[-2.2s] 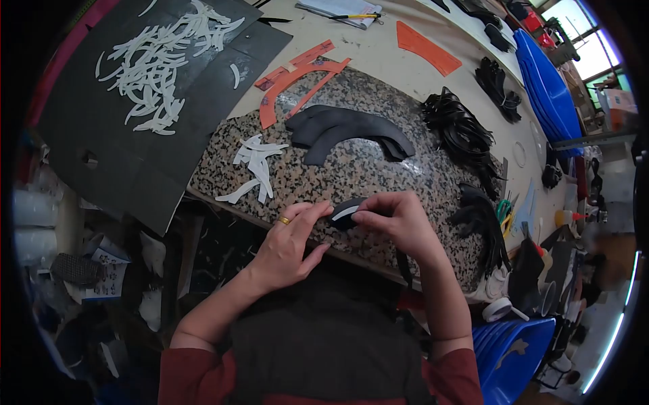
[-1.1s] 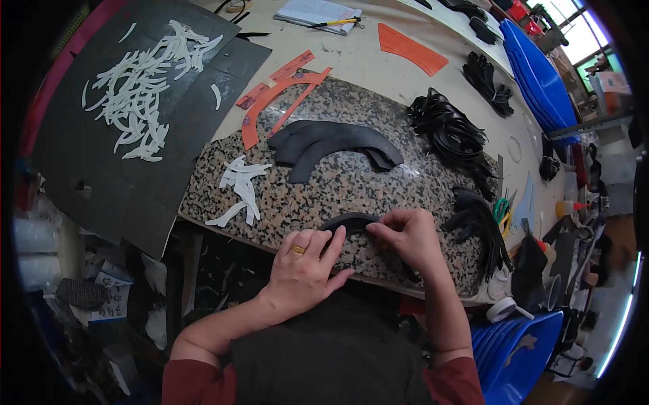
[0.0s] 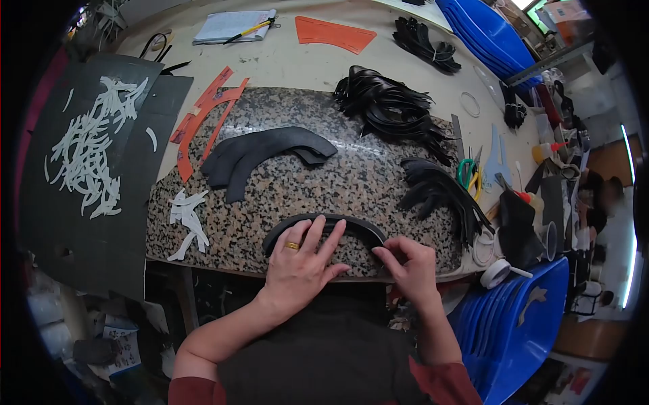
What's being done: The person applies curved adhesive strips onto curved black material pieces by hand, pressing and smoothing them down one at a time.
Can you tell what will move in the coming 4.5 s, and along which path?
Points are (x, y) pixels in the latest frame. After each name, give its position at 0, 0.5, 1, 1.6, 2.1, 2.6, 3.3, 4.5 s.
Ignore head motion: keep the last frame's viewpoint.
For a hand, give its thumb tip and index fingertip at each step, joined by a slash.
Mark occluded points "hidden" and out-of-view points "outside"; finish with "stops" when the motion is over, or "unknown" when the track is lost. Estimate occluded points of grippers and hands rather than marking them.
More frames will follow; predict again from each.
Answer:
curved black material piece: (330, 217) (330, 217) (330, 217) (330, 217) (311, 218) (418, 186) (428, 184) (428, 184)
narrow glossy black strip: (347, 226) (366, 231) (335, 235) (335, 235) (300, 244) (411, 199) hidden hidden
curved white adhesive strip: hidden hidden hidden hidden hidden hidden (198, 230) (286, 231)
left hand: (344, 265)/(340, 224) (358, 270)/(360, 226) (359, 285)/(366, 242) (304, 265)/(303, 226) (280, 257)/(270, 228) (289, 263)/(274, 226) (176, 234)/(174, 203) (257, 268)/(259, 243)
right hand: (378, 248)/(386, 246) (379, 237)/(382, 244) (373, 226)/(395, 222) (349, 228)/(355, 213) (340, 228)/(344, 216) (448, 221)/(460, 201) (204, 243)/(212, 235) (305, 222)/(305, 208)

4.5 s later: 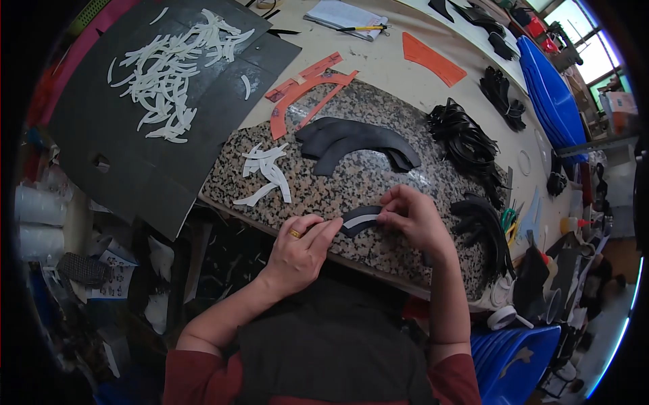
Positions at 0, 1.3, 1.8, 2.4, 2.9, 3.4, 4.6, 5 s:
narrow glossy black strip: hidden hidden hidden hidden hidden hidden (549, 197) (412, 264)
curved white adhesive strip: hidden hidden (390, 112) (448, 250) (443, 245) (443, 244) (440, 251) hidden
left hand: (323, 243)/(340, 220) (272, 198)/(267, 178) (272, 188)/(263, 179) (415, 288)/(430, 269) (417, 288)/(436, 264) (413, 284)/(435, 263) (378, 217)/(385, 209) (321, 236)/(335, 200)
right hand: (381, 216)/(384, 204) (265, 158)/(261, 150) (397, 105)/(395, 107) (440, 245)/(449, 222) (435, 246)/(443, 230) (434, 246)/(444, 234) (537, 175)/(539, 163) (363, 227)/(363, 226)

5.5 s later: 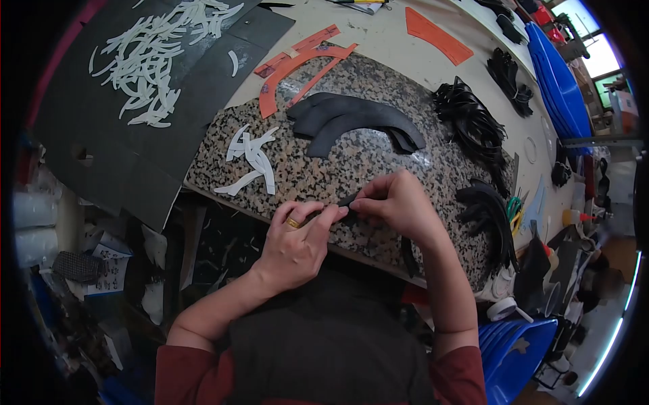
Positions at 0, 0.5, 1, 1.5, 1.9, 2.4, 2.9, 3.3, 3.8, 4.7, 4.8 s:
curved black material piece: (349, 199) (349, 199) (349, 199) (349, 199) (349, 199) (349, 199) (349, 199) (412, 213) (408, 223) (544, 217) (529, 209)
narrow glossy black strip: (404, 247) (390, 201) (429, 208) (446, 214) (462, 229) (438, 222) (438, 222) (412, 221) (408, 234) (536, 218) (524, 211)
left hand: (321, 234)/(341, 205) (349, 241)/(358, 207) (375, 252)/(389, 210) (399, 253)/(413, 214) (409, 260)/(429, 221) (411, 283)/(438, 248) (378, 247)/(389, 217) (374, 221)/(381, 194) (355, 234)/(373, 189) (402, 255)/(413, 229) (406, 253)/(414, 230)
right hand: (357, 204)/(363, 204) (392, 209)/(398, 213) (423, 226)/(426, 232) (430, 252)/(439, 252) (438, 242)/(437, 249) (441, 263)/(460, 269) (405, 210)/(428, 212) (413, 227)/(423, 213) (428, 232)/(433, 229) (529, 243)/(537, 236) (526, 233)/(531, 229)

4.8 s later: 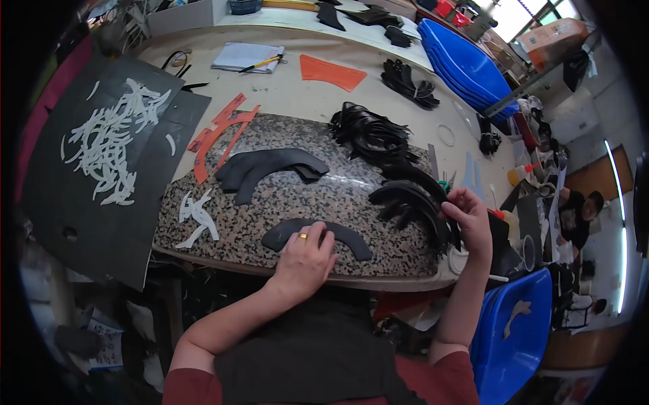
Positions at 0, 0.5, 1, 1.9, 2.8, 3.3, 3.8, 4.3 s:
curved black material piece: (422, 181) (399, 191) hidden hidden hidden hidden hidden hidden
curved white adhesive strip: hidden hidden (202, 202) (234, 210) (308, 235) (284, 234) (278, 231) (279, 230)
left hand: (334, 259)/(332, 238) (277, 244)/(264, 219) (208, 233)/(188, 211) (216, 231)/(200, 205) (199, 209)/(195, 205) (254, 250)/(251, 222) (260, 255)/(265, 236) (42, 234)/(82, 139)
right hand: (443, 204)/(448, 199) (261, 214)/(263, 204) (208, 200)/(209, 192) (245, 210)/(245, 214) (328, 234)/(327, 230) (297, 226)/(302, 217) (291, 225)/(298, 218) (280, 222)/(284, 216)

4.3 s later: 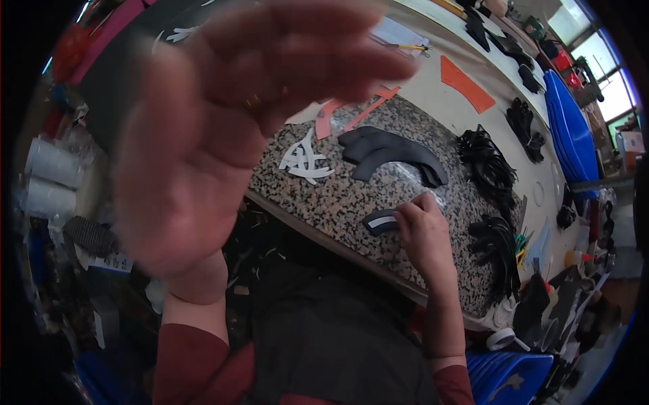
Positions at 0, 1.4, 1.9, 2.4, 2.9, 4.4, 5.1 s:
curved white adhesive strip: hidden (420, 236) (475, 286) (465, 278) (462, 266) (448, 260) (448, 260)
left hand: (110, 122)/(299, 0) (312, 176)/(308, 173) unknown
right hand: (395, 216)/(400, 211) (436, 245)/(440, 239) (483, 272)/(482, 265) (474, 266)/(471, 264) (467, 260)/(466, 259) (482, 207)/(486, 204) (558, 181)/(562, 169)

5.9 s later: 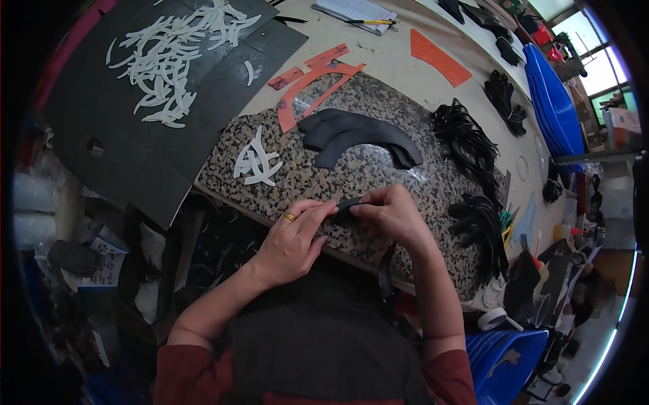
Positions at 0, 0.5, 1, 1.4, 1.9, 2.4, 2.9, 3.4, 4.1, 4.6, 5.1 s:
curved black material piece: (355, 201) (355, 201) (355, 201) (355, 201) (355, 201) (355, 201) (355, 201) (355, 201) (370, 200) (369, 206) (482, 210)
narrow glossy black strip: (386, 260) (393, 263) (376, 211) (394, 219) (394, 215) (415, 226) (421, 236) (410, 225) (386, 215) (382, 225) (485, 218)
left hand: (320, 238)/(334, 203) (324, 242)/(339, 213) (346, 244)/(357, 212) (365, 251)/(380, 219) (390, 254)/(402, 219) (403, 260)/(413, 221) (405, 268)/(422, 229) (408, 285)/(417, 253) (365, 234)/(373, 193) (343, 243)/(351, 203) (337, 243)/(342, 217)
right hand: (355, 210)/(359, 215) (363, 220)/(371, 222) (388, 213)/(391, 216) (405, 236)/(415, 235) (412, 233)/(423, 241) (425, 246)/(424, 251) (426, 246)/(426, 259) (432, 234)/(449, 240) (404, 230)/(415, 220) (413, 237)/(421, 235) (498, 228)/(503, 226)

